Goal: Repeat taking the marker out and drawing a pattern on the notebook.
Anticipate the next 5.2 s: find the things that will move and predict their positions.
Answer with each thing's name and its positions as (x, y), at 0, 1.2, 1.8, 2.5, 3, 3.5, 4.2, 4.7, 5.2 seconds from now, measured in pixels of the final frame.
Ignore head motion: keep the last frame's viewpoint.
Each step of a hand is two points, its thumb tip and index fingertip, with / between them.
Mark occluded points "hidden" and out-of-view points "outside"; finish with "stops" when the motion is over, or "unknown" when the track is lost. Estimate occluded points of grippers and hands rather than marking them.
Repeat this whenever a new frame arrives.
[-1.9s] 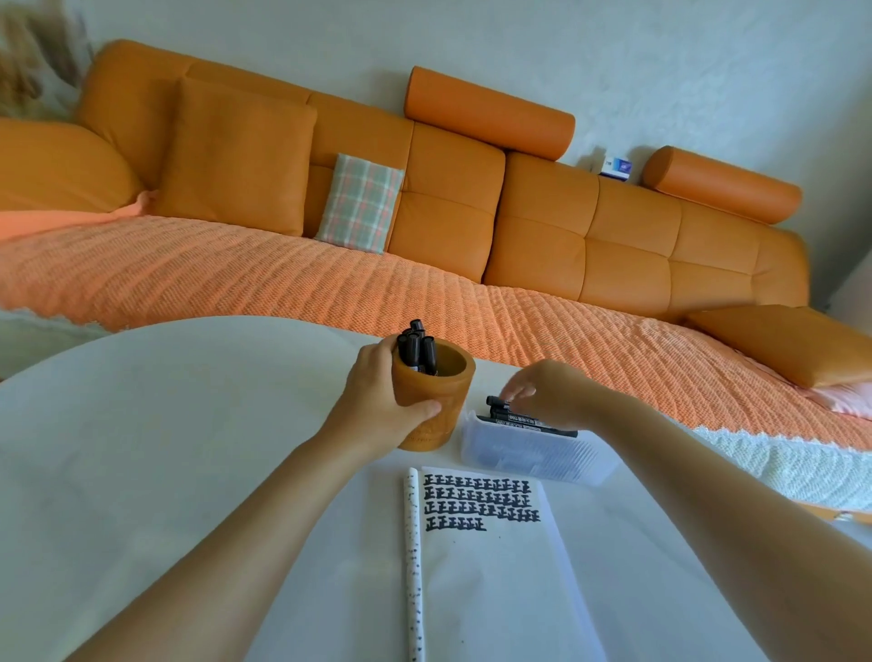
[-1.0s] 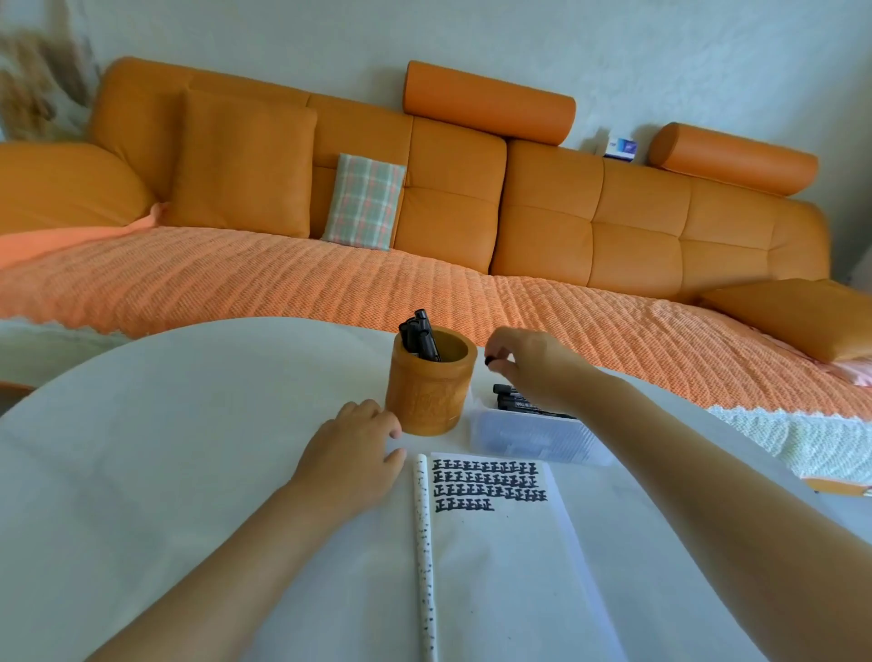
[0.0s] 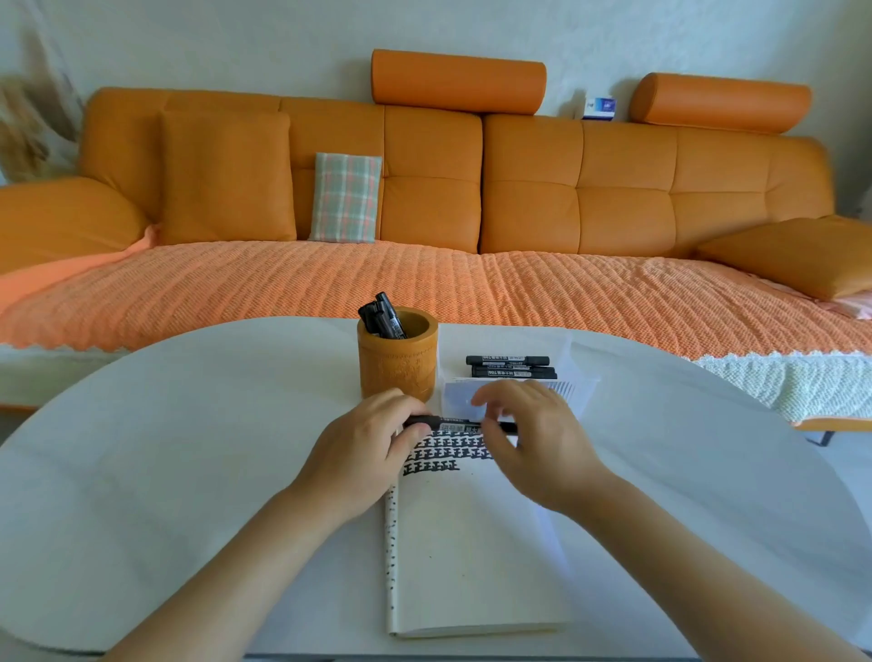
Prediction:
black marker: (461, 424) (447, 438) (491, 422) (510, 431) (517, 445) (513, 456) (516, 457) (518, 460) (513, 437)
black marker cap: (421, 422) (434, 436) (359, 431) hidden hidden hidden hidden hidden hidden
left hand: (426, 424)/(430, 420) (435, 442)/(426, 440) (374, 427)/(382, 418) (445, 483)/(425, 412) (446, 490)/(424, 412) (446, 490)/(425, 414) (446, 489)/(425, 413) (446, 488)/(425, 412) (418, 440)/(418, 397)
right hand: (490, 418)/(476, 412) (455, 432)/(461, 457) (494, 425)/(477, 415) (487, 429)/(471, 419) (481, 450)/(484, 451) (470, 459)/(487, 464) (476, 462)/(493, 465) (470, 467)/(489, 472) (479, 444)/(467, 433)

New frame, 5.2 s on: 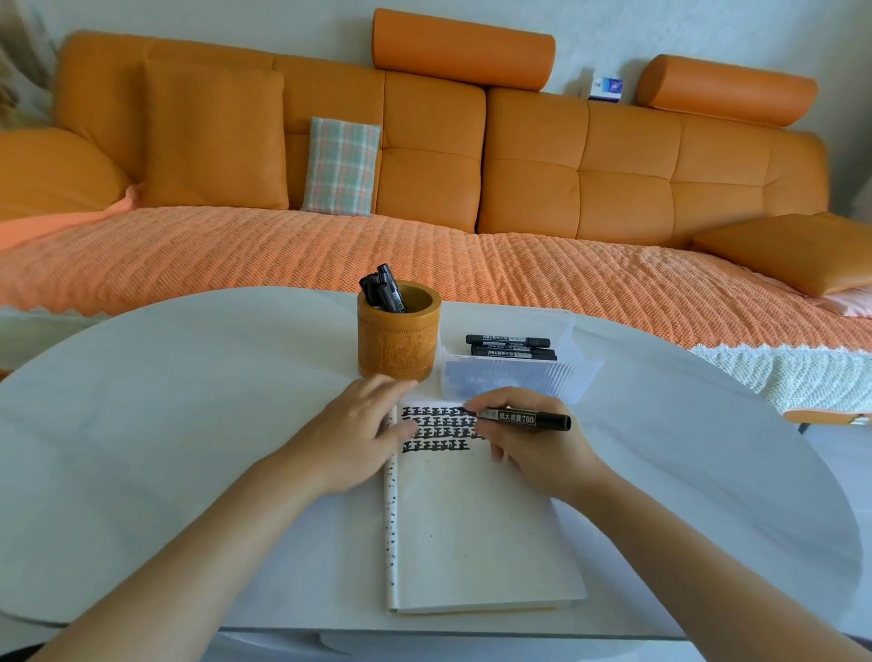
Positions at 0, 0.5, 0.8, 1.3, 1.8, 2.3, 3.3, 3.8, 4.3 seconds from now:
black marker: (518, 416) (471, 393) (475, 408) (458, 417) (450, 414) (449, 402) (402, 298) stops
black marker cap: hidden (370, 400) (397, 397) (413, 412) (426, 413) (439, 399) hidden hidden hidden
left hand: (418, 417)/(419, 373) (371, 400)/(373, 396) (398, 402)/(407, 394) (415, 411)/(427, 411) (426, 411)/(432, 421) (435, 392)/(437, 391) (392, 326)/(371, 292) (389, 338)/(362, 300) (378, 393)/(377, 387)
right hand: (481, 422)/(470, 412) (484, 410)/(472, 412) (476, 414)/(462, 401) (467, 424)/(453, 410) (454, 413)/(452, 413) (461, 400)/(451, 412) (424, 291)/(410, 307) (510, 327)/(483, 330) (482, 343)/(481, 338)

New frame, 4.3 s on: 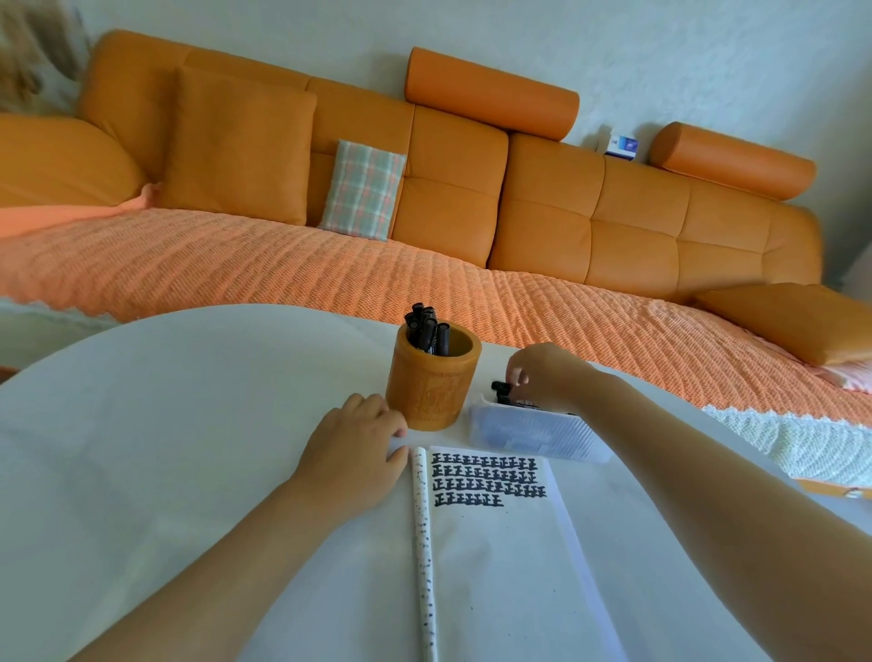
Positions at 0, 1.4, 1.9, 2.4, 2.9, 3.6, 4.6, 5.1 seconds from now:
black marker: (505, 389) (529, 479) (529, 481) (527, 487) (559, 479) (571, 490) (583, 503) (584, 507)
black marker cap: (499, 386) (492, 470) (499, 474) (497, 478) (440, 439) (404, 463) hidden hidden
left hand: (408, 436)/(406, 428) (491, 473)/(497, 462) (498, 469)/(499, 466) (492, 473)/(493, 477) (443, 436)/(443, 433) (435, 455)/(425, 430) (477, 520)/(453, 437) (477, 520)/(453, 438)
right hand: (513, 389)/(511, 383) (517, 473)/(496, 465) (517, 474)/(519, 477) (512, 478)/(508, 489) (540, 472)/(544, 495) (553, 481)/(527, 448) (522, 495)/(543, 505) (524, 500)/(548, 507)

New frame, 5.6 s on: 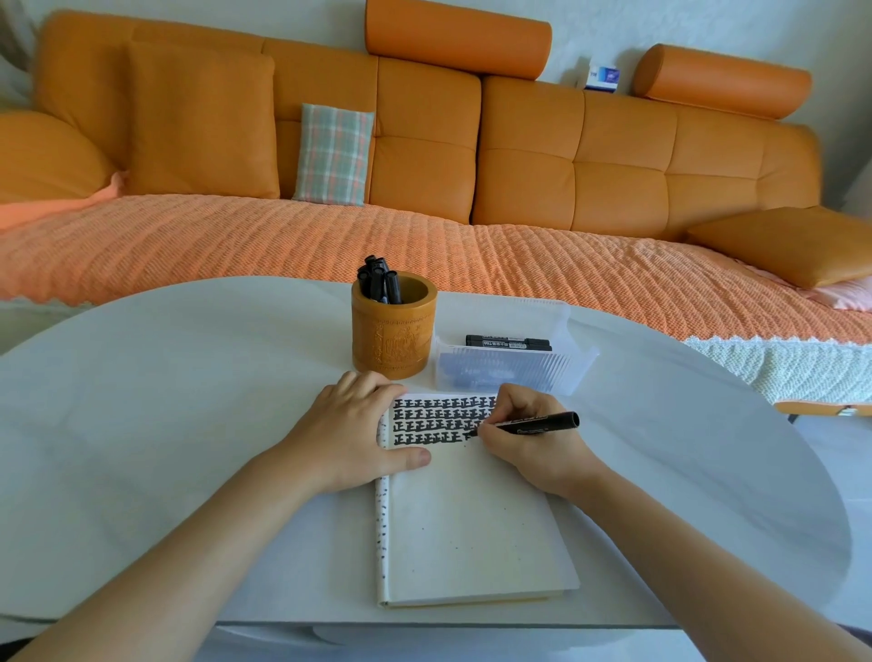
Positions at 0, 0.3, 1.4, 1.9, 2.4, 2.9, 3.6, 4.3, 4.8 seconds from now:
black marker: (526, 426) (523, 430) (472, 384) (456, 401) (443, 417) (430, 411) (453, 259) (401, 280) (397, 282)
black marker cap: hidden hidden (362, 384) (403, 398) (416, 415) (417, 405) (438, 299) hidden hidden
left hand: (430, 452)/(412, 382) (430, 451)/(413, 381) (365, 383)/(371, 377) (403, 397)/(417, 394) (406, 411)/(414, 427) (415, 406)/(421, 403) (374, 288)/(348, 252) (376, 282)/(371, 241) (369, 308)/(350, 256)
right hand: (482, 430)/(504, 435) (476, 438)/(495, 442) (475, 401)/(470, 399) (467, 410)/(455, 397) (445, 417)/(441, 409) (437, 406)/(442, 433) (456, 253)/(456, 235) (412, 276)/(397, 265) (487, 310)/(469, 316)

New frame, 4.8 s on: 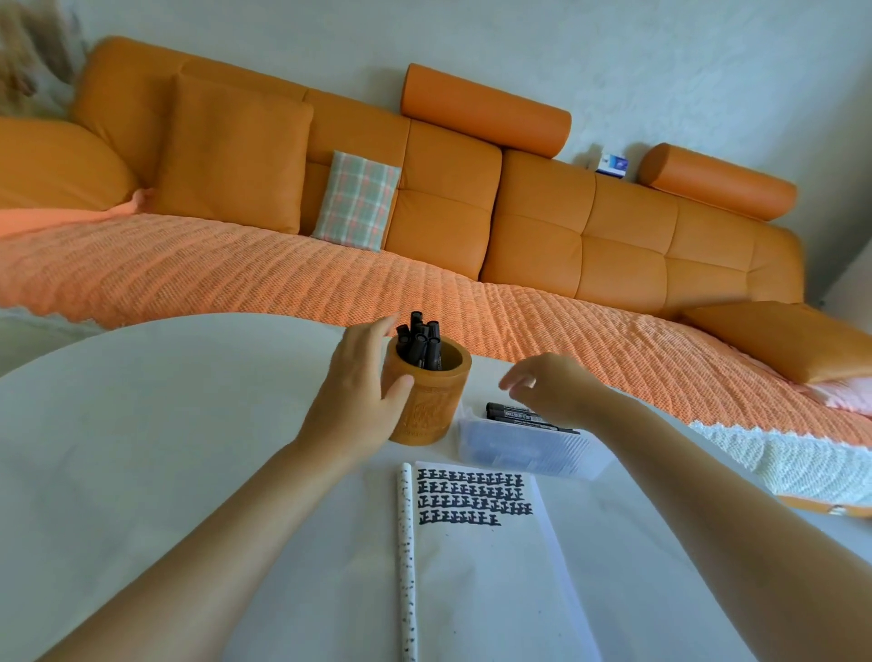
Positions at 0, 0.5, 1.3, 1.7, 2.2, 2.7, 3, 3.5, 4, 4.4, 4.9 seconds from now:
black marker: hidden hidden (545, 374) (512, 448) (504, 470) (495, 481) (494, 485) (491, 489) (487, 488) (525, 478) (548, 496)
black marker cap: hidden hidden (558, 416) (467, 465) (463, 467) (478, 477) (476, 482) (477, 487) (471, 486) (375, 467) (387, 481)
left hand: (408, 373)/(395, 318) (381, 458)/(386, 451) (404, 437)/(414, 428) (485, 479)/(487, 439) (471, 474)/(481, 461) (482, 480)/(480, 473) (482, 480)/(483, 486) (474, 482)/(472, 499) (461, 474)/(459, 499) (392, 462)/(399, 445) (425, 472)/(419, 440)
right hand: (517, 383)/(498, 387) (494, 417)/(476, 421) (534, 348)/(526, 324) (534, 444)/(539, 429) (516, 477)/(506, 458) (504, 485)/(500, 486) (509, 482)/(510, 487) (504, 490)/(506, 492) (506, 492)/(503, 490) (535, 481)/(508, 445) (561, 508)/(519, 469)

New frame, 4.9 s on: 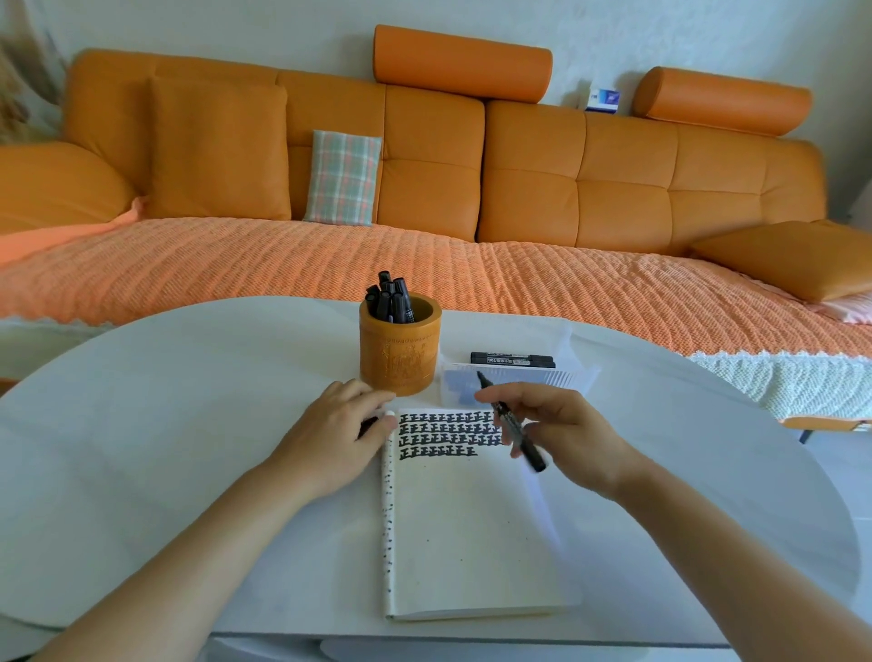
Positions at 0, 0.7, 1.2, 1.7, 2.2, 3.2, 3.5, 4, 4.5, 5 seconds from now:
black marker: (512, 423) (537, 431) (535, 440) (539, 443) (539, 442) (509, 428) (466, 404) (474, 416) (450, 424) (444, 421)
black marker cap: (368, 426) hidden hidden hidden hidden (363, 426) (366, 417) (404, 409) (418, 422) (429, 414)
left hand: (398, 413)/(398, 389) (432, 465)/(417, 397) (433, 465)/(418, 398) (433, 466)/(418, 397) (433, 467)/(418, 398) (375, 422)/(374, 394) (369, 418)/(372, 412) (402, 414)/(416, 406) (417, 420)/(429, 421) (423, 421)/(428, 412)
right hand: (528, 433)/(482, 401) (496, 434)/(508, 439) (491, 442)/(516, 449) (495, 448)/(518, 453) (494, 446)/(515, 452) (508, 416)/(470, 390) (485, 416)/(468, 426) (474, 422)/(460, 410) (459, 426)/(449, 420) (455, 417)/(459, 447)

